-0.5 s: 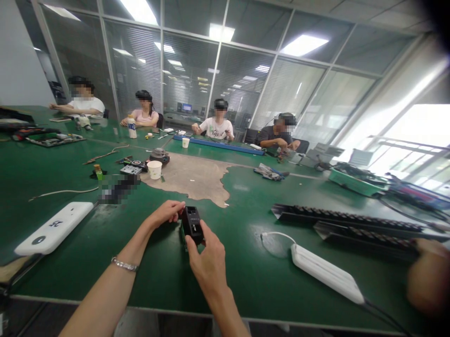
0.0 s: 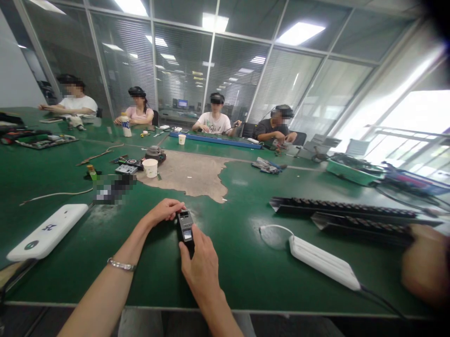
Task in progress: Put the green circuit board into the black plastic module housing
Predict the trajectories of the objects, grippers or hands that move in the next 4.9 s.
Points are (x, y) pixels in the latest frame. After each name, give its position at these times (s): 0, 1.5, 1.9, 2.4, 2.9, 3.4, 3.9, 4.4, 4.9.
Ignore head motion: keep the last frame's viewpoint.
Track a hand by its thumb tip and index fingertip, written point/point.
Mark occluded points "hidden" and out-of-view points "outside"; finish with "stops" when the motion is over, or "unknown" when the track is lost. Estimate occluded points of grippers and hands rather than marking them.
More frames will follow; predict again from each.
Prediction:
black plastic module housing: (186, 231) (212, 230) (196, 225) (188, 230) (188, 227) (188, 223) (189, 217) (203, 204) (209, 213)
green circuit board: hidden (186, 232) (183, 235) hidden hidden hidden hidden (190, 223) (190, 222)
right hand: (187, 244)/(192, 225) (213, 242)/(219, 224) (196, 242)/(206, 220) (188, 246)/(194, 223) (185, 247)/(193, 227) (186, 241)/(194, 225) (188, 224)/(192, 211) (205, 210)/(206, 198) (212, 223)/(218, 210)

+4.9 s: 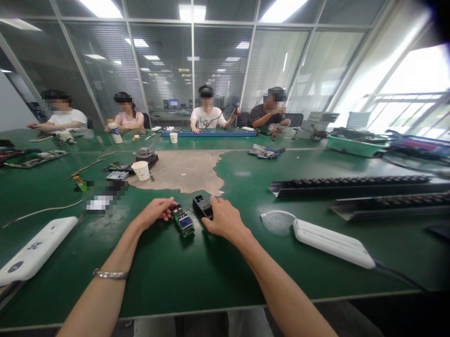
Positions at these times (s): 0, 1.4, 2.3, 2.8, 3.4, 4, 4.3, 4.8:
black plastic module housing: (202, 208) (181, 214) (181, 221) (195, 199) (201, 212) (186, 209) (181, 216) (185, 221)
left hand: (175, 199)/(179, 206) (170, 197)/(174, 206) (175, 204)/(174, 209) (172, 203)/(173, 210) (175, 207)/(175, 215) (174, 203)/(175, 213) (170, 198)/(176, 213) (175, 210)/(178, 210)
right hand: (205, 218)/(211, 204) (181, 226)/(184, 209) (177, 236)/(182, 221) (197, 208)/(198, 197) (200, 225)/(204, 200) (185, 216)/(186, 206) (178, 229)/(183, 212) (181, 241)/(186, 222)

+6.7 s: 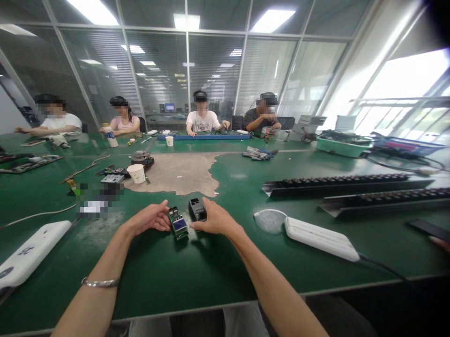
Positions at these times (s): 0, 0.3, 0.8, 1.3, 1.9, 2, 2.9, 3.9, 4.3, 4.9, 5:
black plastic module housing: hidden (193, 203) (176, 214) (176, 221) (194, 204) (196, 212) (198, 198) (174, 215) (176, 216) (194, 199) (197, 204)
left hand: (169, 202)/(171, 214) (168, 202)/(170, 213) (166, 199)/(172, 216) (168, 204)/(170, 214) (167, 205)/(169, 213) (168, 206)/(169, 213) (170, 206)/(174, 211) (166, 201)/(169, 205) (167, 204)/(171, 212) (166, 200)/(171, 206) (167, 200)/(171, 206)

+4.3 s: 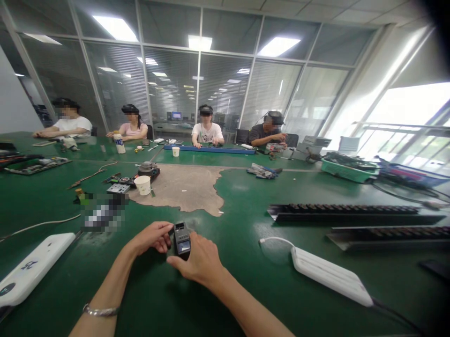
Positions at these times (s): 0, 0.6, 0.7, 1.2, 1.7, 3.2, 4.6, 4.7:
black plastic module housing: (182, 240) (201, 223) (203, 227) (203, 235) (187, 232) (200, 226) (185, 238) (183, 239)
right hand: (173, 255)/(189, 242) (203, 232)/(209, 225) (206, 235)/(213, 228) (203, 250)/(210, 226) (188, 241)/(190, 231) (202, 228)/(206, 227) (182, 247)/(191, 234) (181, 251)/(192, 239)

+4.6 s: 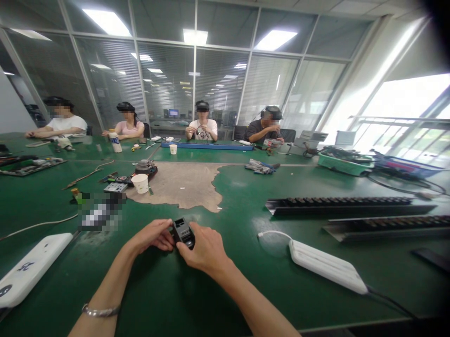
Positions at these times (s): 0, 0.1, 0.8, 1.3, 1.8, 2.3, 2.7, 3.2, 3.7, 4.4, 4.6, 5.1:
black plastic module housing: (184, 234) (182, 236) (182, 228) (199, 223) (200, 226) (184, 226) (182, 235) (182, 235) (198, 226) (199, 219) (189, 226) (183, 234)
left hand: (174, 220)/(176, 228) (174, 219)/(176, 225) (174, 218)/(177, 222) (177, 225)/(178, 225) (177, 228)/(178, 225) (176, 228)/(178, 228) (174, 225)/(175, 223) (176, 227)/(176, 227) (175, 228)/(175, 227) (176, 230)/(177, 229) (176, 230)/(177, 230) (172, 221)/(174, 223)
right hand: (181, 243)/(190, 230) (181, 248)/(191, 235) (179, 239)/(186, 230) (202, 230)/(207, 225) (202, 234)/(208, 229) (182, 235)/(186, 227) (180, 246)/(188, 234) (180, 245)/(190, 241) (202, 233)/(210, 232) (202, 228)/(207, 231) (193, 233)/(198, 235) (182, 244)/(190, 234)

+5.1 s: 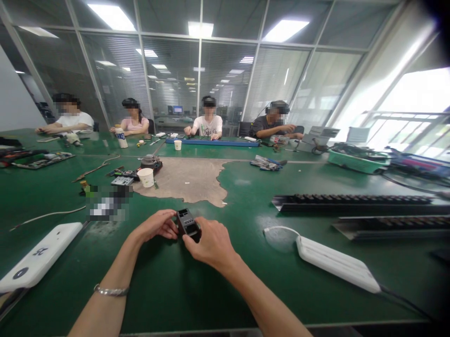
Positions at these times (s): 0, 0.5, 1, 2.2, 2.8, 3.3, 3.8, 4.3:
black plastic module housing: (189, 226) (188, 231) (186, 227) (190, 229) (185, 241) (192, 274) (221, 256) (224, 268)
green circuit board: hidden hidden hidden (184, 241) hidden hidden (189, 269) (189, 270)
left hand: (178, 213)/(179, 216) (180, 215)/(178, 218) (174, 208)/(177, 217) (172, 213)/(176, 217) (179, 222)/(180, 228) (184, 237)/(187, 242) (179, 243)/(185, 243) (181, 248)/(183, 250)
right hand: (188, 235)/(196, 226) (184, 245)/(196, 233) (185, 236)/(194, 235) (189, 237)/(194, 230) (186, 253)/(192, 244) (186, 292)/(196, 279) (220, 268)/(225, 254) (220, 286)/(239, 258)

